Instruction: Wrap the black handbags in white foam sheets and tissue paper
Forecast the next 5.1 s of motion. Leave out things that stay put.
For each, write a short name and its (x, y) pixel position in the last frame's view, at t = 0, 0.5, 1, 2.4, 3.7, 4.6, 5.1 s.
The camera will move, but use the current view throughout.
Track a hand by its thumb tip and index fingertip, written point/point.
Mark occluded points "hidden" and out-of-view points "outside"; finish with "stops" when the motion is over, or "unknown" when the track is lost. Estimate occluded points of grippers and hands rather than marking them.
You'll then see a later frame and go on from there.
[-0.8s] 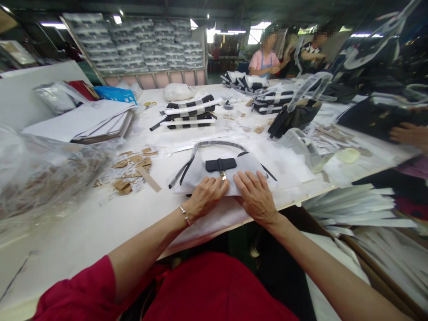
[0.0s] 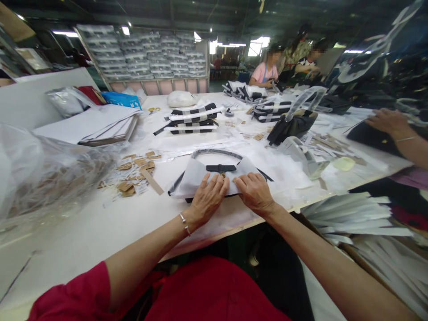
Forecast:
left hand: (220, 190)/(227, 180) (219, 186)/(223, 179) (220, 188)/(223, 184) (217, 201)/(229, 191) (211, 177)/(208, 167) (218, 195)/(223, 184) (216, 195)/(222, 184)
right hand: (239, 185)/(236, 183) (237, 187)/(234, 184) (236, 190)/(232, 184) (247, 194)/(235, 185) (235, 177)/(235, 172) (235, 180)/(238, 171) (235, 209)/(231, 205)

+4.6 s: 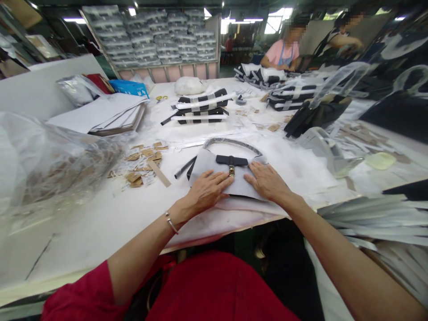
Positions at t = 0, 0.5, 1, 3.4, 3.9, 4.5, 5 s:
short white foam strip: hidden hidden hidden hidden (217, 143) (218, 166) (229, 171)
right hand: (246, 175)/(249, 165) (245, 208)/(240, 203) (237, 201)/(232, 199) unknown

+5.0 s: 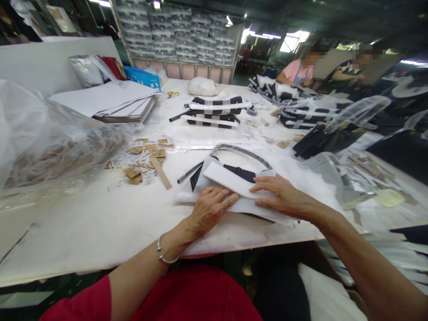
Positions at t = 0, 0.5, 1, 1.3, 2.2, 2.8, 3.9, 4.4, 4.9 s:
left hand: (229, 203)/(237, 196) (227, 203)/(233, 196) (230, 199)/(242, 186) (226, 194)/(236, 184) (231, 201)/(241, 191) (241, 216)/(242, 191) (238, 204)/(241, 191) (233, 215)/(241, 193) (234, 212)/(245, 206)
right hand: (253, 199)/(250, 193) (248, 196)/(238, 187) (254, 199)/(239, 192) (252, 199)/(240, 185) (246, 208)/(242, 191) (245, 215)/(241, 189) (246, 204)/(244, 192) (247, 216)/(243, 193) unknown

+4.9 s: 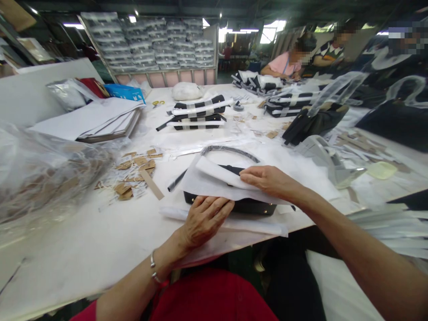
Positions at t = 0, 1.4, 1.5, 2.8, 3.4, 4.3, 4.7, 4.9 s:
white tissue paper sheet: hidden (219, 185) (220, 185) (226, 189) (226, 186) (226, 182) (227, 180) (229, 180)
left hand: (225, 212)/(234, 205) (226, 208)/(231, 201) (227, 207)/(230, 204) (227, 208)/(226, 215) (226, 207)/(226, 216) (226, 206)/(226, 213) (224, 205)/(228, 208) (224, 204)/(231, 203)

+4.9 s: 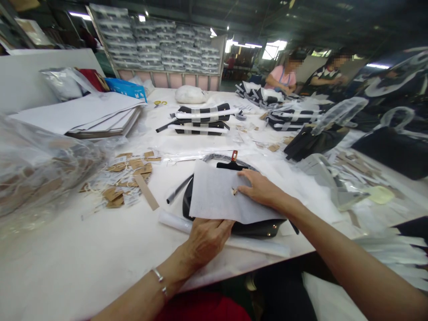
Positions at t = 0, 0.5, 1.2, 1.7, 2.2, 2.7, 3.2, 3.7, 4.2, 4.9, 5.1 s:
white tissue paper sheet: (233, 193) (233, 194) (228, 191) (230, 189) (235, 187) (237, 190) (233, 186) stops
left hand: (228, 223)/(236, 222) (228, 223)/(236, 222) (232, 224)/(236, 224) (233, 224)/(236, 226) (234, 212)/(242, 208) (225, 208)/(232, 198) (221, 206)/(230, 202) (221, 206)/(229, 193) (221, 210)/(230, 208) (228, 205)/(232, 194) (234, 204)/(234, 196)
right hand: (240, 188)/(238, 176) (236, 177)/(236, 175) (227, 172)/(227, 171) (236, 170)/(237, 171) (233, 172)/(234, 173) (235, 172)/(233, 174) (237, 204)/(233, 202) (237, 200)/(236, 199) (236, 200)/(233, 204) (235, 197)/(231, 193) (235, 197)/(232, 192)

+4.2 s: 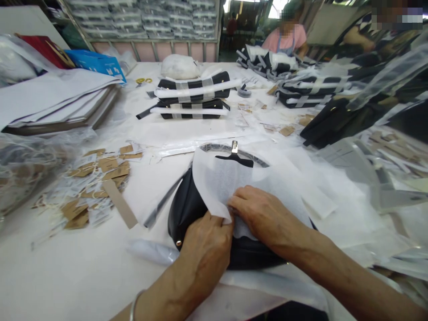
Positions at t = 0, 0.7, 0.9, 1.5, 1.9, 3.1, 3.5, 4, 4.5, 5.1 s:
left hand: (220, 227)/(232, 222) (228, 222)/(234, 204) (238, 222)/(237, 207) (242, 241)/(248, 224) (238, 239)/(251, 235) (228, 223)/(241, 199) (231, 222)/(240, 199) (233, 221)/(235, 209) (233, 220)/(235, 219) (233, 219)/(236, 214)
right hand: (240, 211)/(235, 217) (238, 207)/(233, 201) (239, 206)/(234, 199) (239, 205)/(234, 199) (239, 205)/(234, 201) (245, 205)/(237, 208) (246, 205)/(239, 208) (246, 205)/(236, 208) (246, 207)/(236, 210) (243, 207)/(231, 195)

